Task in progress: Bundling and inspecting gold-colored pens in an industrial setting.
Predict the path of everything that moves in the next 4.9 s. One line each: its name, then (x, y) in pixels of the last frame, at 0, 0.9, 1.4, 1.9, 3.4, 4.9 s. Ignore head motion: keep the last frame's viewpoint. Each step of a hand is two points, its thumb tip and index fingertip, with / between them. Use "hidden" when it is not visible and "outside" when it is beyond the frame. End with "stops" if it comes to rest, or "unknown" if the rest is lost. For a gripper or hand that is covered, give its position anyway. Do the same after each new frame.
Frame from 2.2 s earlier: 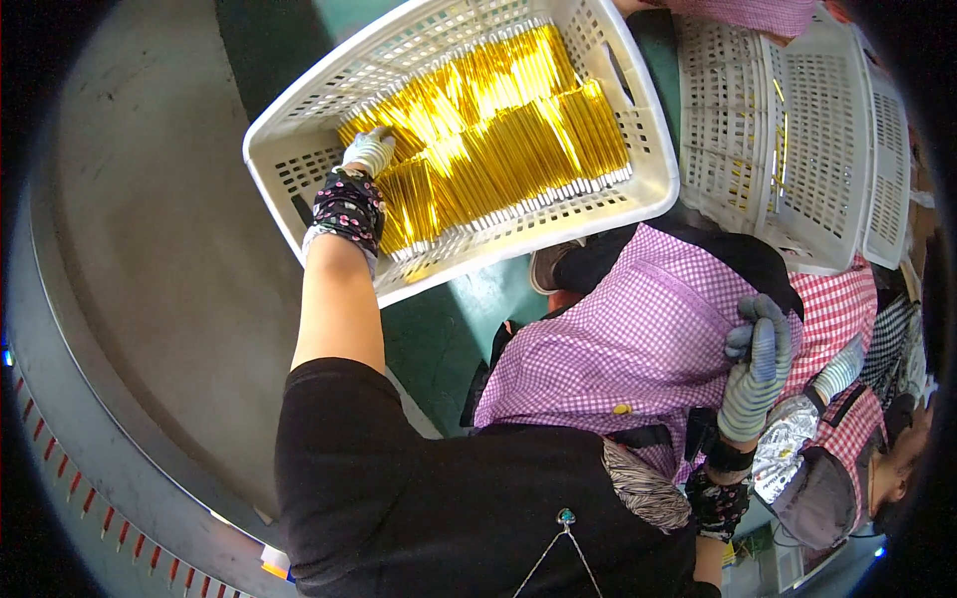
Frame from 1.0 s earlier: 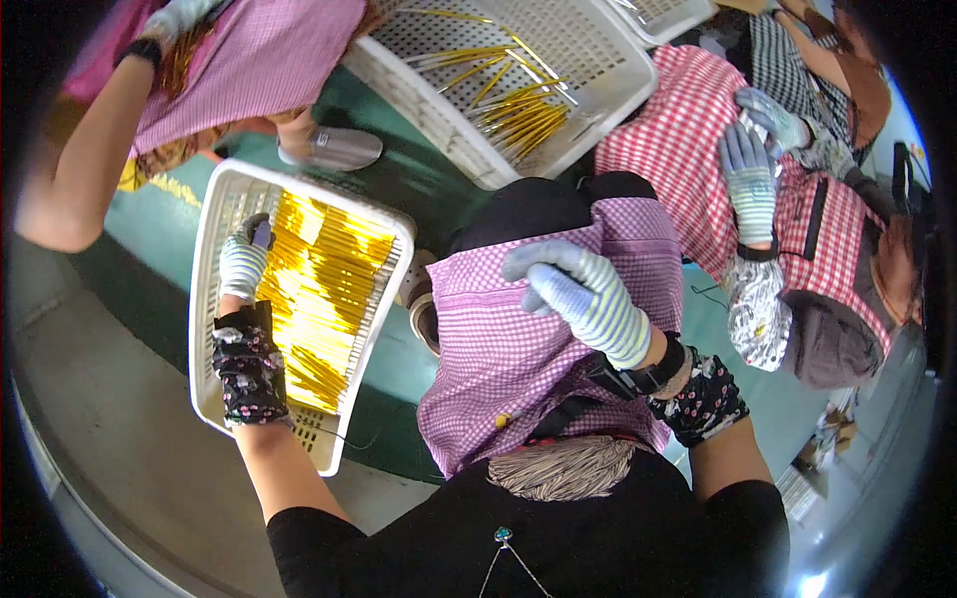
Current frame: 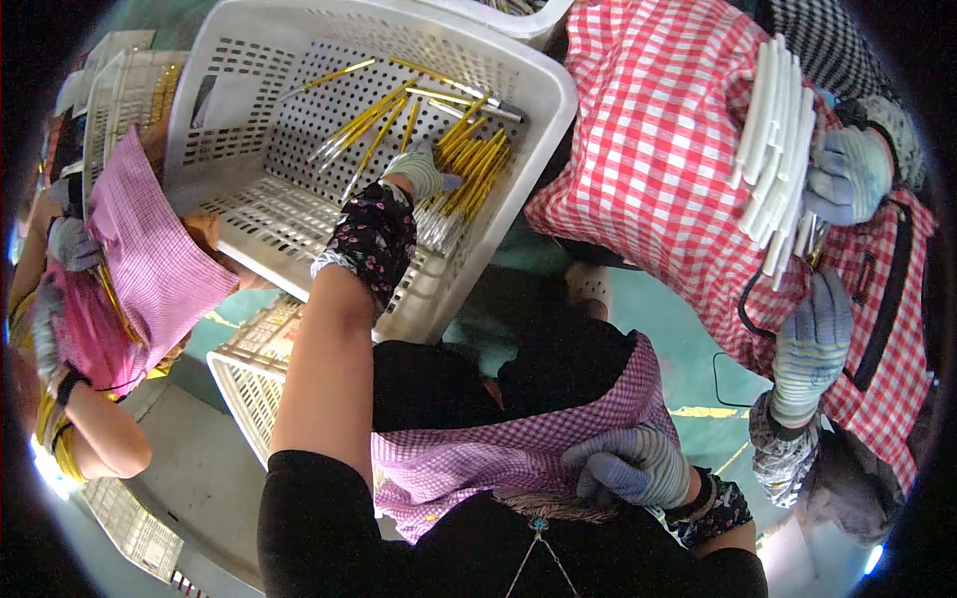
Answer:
bundle of gold pens: (465, 176) (471, 187) (451, 185) (353, 224) (490, 518) (510, 525)
left hand: (458, 182)/(428, 143) (486, 207)/(485, 191) (467, 194)/(467, 174) (381, 266)/(396, 185) (382, 530)/(376, 480) (483, 526)/(486, 522)
right hand: (595, 457)/(565, 460) (591, 460)/(568, 463) (590, 459)/(564, 463) (574, 456)/(546, 436) (526, 495)/(514, 465) (517, 499)/(531, 474)

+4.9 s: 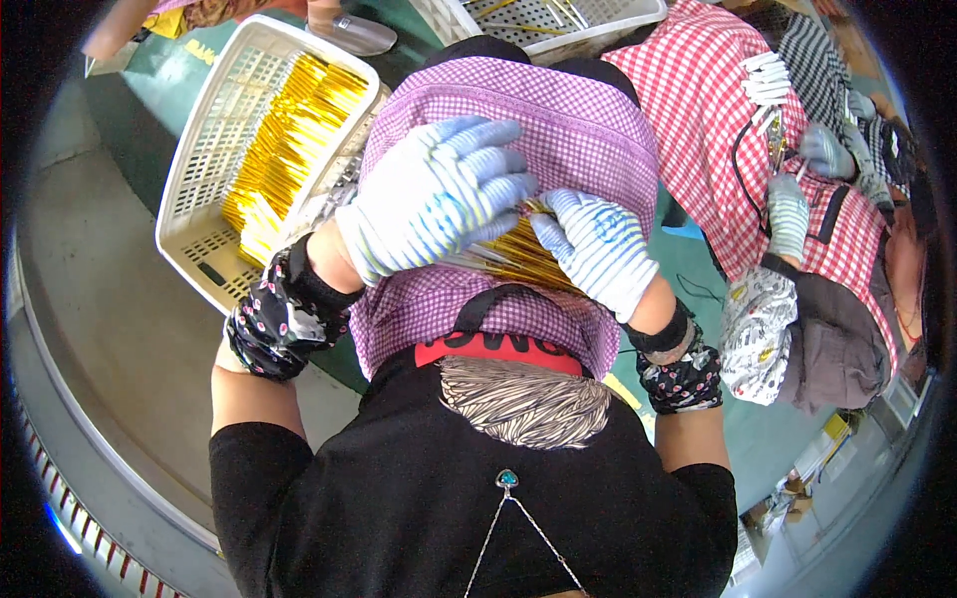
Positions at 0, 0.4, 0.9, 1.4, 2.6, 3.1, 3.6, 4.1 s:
gold pen with white tip: hidden (533, 223) (542, 180) (521, 191) stops
gold pen with white tip: hidden hidden hidden hidden (523, 262) (531, 254) (520, 182) (525, 196)
handful of shiny pen caps: hidden hidden (457, 182) hidden (479, 251) (484, 258) (486, 263) (486, 267)
left hand: (506, 209)/(530, 180) (490, 220)/(497, 186) (439, 195)/(446, 174) (454, 225)/(472, 196) (478, 293)/(496, 257) (477, 277)/(492, 238) (461, 255)/(486, 234) (470, 253)/(484, 239)
right hand: (536, 219)/(550, 209) (538, 228)/(560, 223) (548, 192)/(548, 159) (511, 230)/(522, 219) (523, 274)/(554, 256) (532, 267)/(553, 250) (532, 210)/(529, 171) (535, 270)/(546, 256)

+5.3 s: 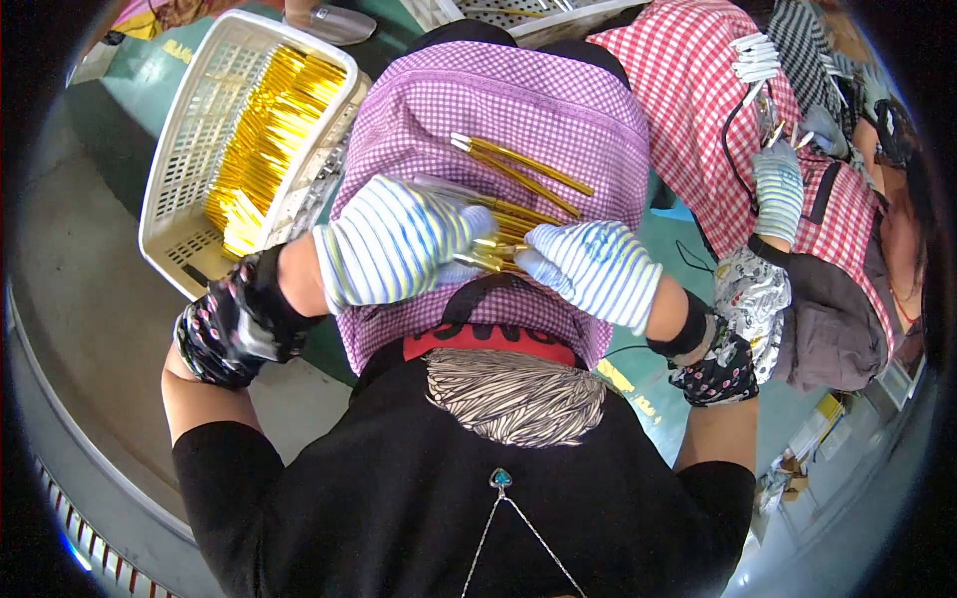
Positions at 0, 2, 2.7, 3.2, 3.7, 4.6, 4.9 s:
handful of shiny pen caps: (481, 256) (469, 271) (412, 147) (476, 147) hidden hidden hidden
left hand: (466, 260)/(475, 225) (474, 292)/(488, 266) (442, 184)/(436, 189) (521, 182)/(506, 101) (464, 145)/(454, 69) (383, 209)/(387, 192) (415, 208)/(420, 177)
right hand: (523, 259)/(542, 247) (512, 287)/(535, 263) (521, 197)/(518, 153) (451, 194)/(443, 142) outside (502, 246)/(505, 217) (487, 244)/(499, 217)

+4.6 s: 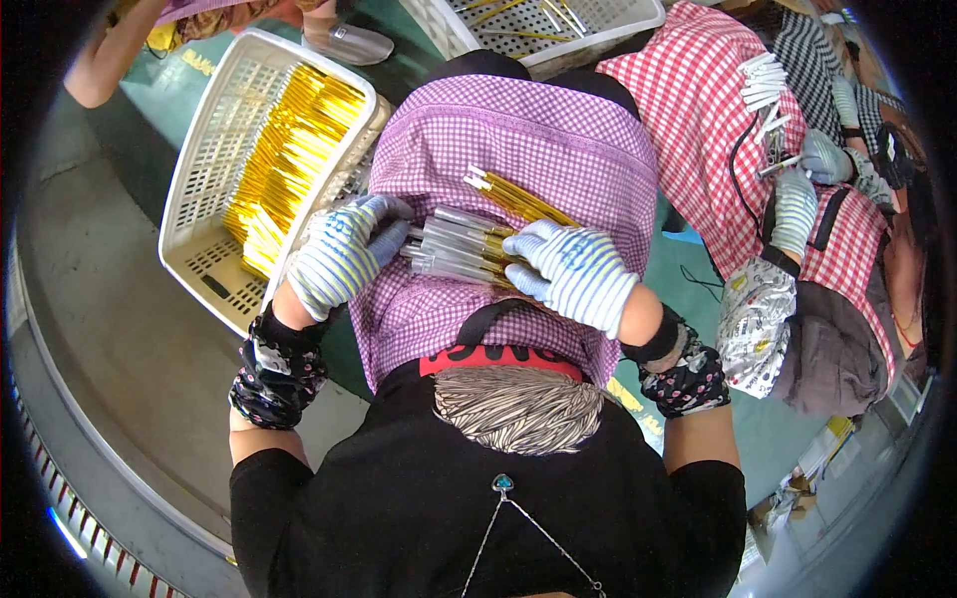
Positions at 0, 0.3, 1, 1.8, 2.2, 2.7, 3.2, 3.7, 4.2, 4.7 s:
handful of shiny pen caps: hidden hidden hidden hidden hidden (485, 267) (519, 197) (740, 101) hidden hidden
left hand: (402, 232)/(405, 216) (432, 234)/(437, 204) (453, 302)/(481, 277) (471, 240)/(483, 212) (466, 250)/(482, 230) (465, 317)/(487, 282) (516, 210)/(533, 179) (539, 179)/(561, 80) (442, 218)/(474, 157) (446, 284)/(460, 240)
right hand: (514, 269)/(517, 241) (500, 267)/(512, 241) (525, 286)/(541, 267) (541, 234)/(537, 200) (527, 269)/(526, 239) (543, 286)/(558, 260) (507, 248)/(512, 166) (757, 109)/(745, 97) (770, 121)/(783, 129) (635, 174)/(615, 149)

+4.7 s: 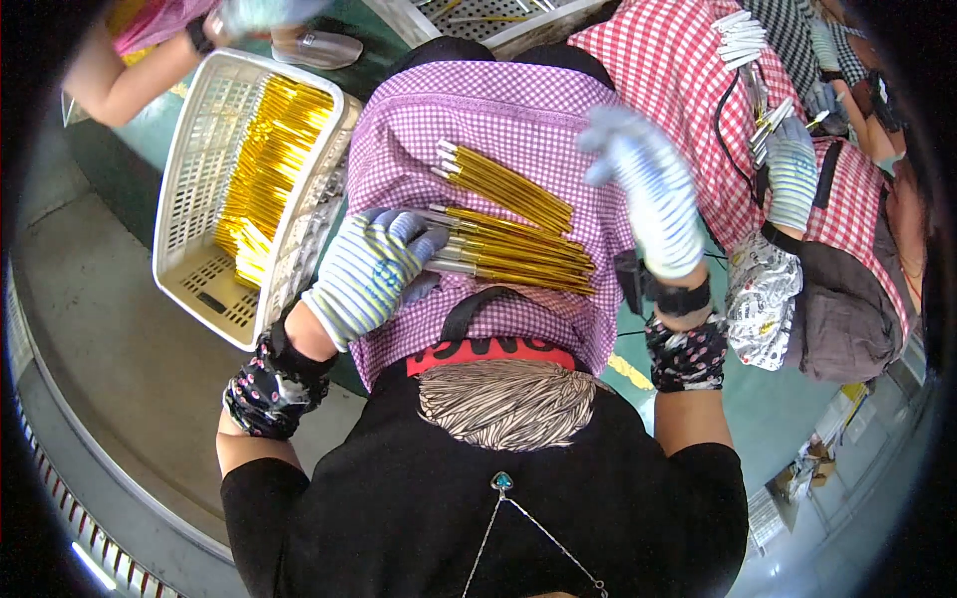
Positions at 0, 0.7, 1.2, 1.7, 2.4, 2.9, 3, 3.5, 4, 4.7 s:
gold pen with white tip: hidden hidden hidden (523, 257) (506, 267) (588, 221) (599, 208) hidden hidden hidden
handful of shiny pen caps: hidden hidden hidden hidden hidden (409, 238) (380, 217) (427, 225) (429, 235) (433, 250)
left hand: (431, 281)/(440, 235) (443, 290)/(456, 237) (467, 296)/(479, 272) (471, 275)/(462, 258) (467, 282)/(471, 256) (423, 264)/(436, 260) (406, 250)/(408, 234) (428, 239)/(424, 211) (458, 258)/(460, 235) (427, 245)/(425, 228)
right hand: (615, 148)/(592, 124) (504, 260)/(515, 237) (518, 278)/(538, 255) (521, 264)/(550, 253) (511, 281)/(521, 260) (569, 243)/(593, 232) (590, 223)/(602, 209) (500, 262)/(492, 232) (491, 263)/(505, 247) (535, 262)/(548, 255)

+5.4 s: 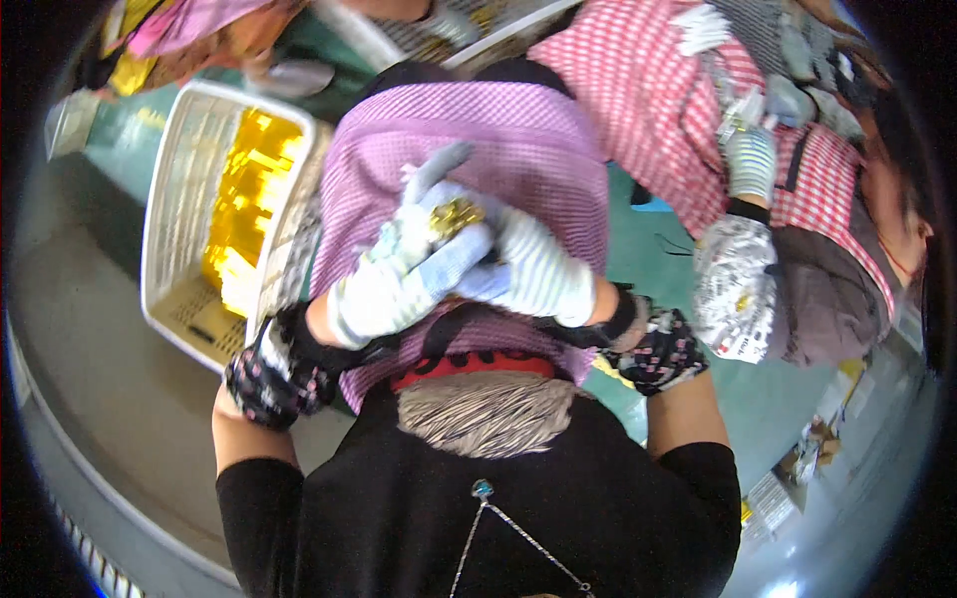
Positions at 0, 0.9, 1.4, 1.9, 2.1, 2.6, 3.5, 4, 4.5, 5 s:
handful of shiny pen caps: (455, 218) (677, 65) (699, 57) (712, 77) (718, 87) (718, 87) hidden hidden hidden hidden
gold pen with white tip: hidden hidden hidden hidden hidden hidden (444, 298) (467, 290) (457, 224) hidden
left hand: (462, 255)/(473, 220) (421, 255)/(416, 181) (404, 264)/(405, 197) (398, 267)/(410, 210) (411, 291)/(419, 266) (413, 306)/(422, 280) (406, 333)/(404, 315) (400, 309)/(401, 285) (417, 299)/(417, 270) (436, 285)/(444, 259)
right hand: (440, 283)/(427, 216) (676, 59)/(659, 59) (716, 62)/(702, 52) (717, 67)/(700, 54) (662, 28)/(647, 14) (428, 216)/(427, 189) (467, 300)/(473, 285) (482, 299)/(489, 287) (472, 284)/(460, 258) (474, 294)/(478, 276)

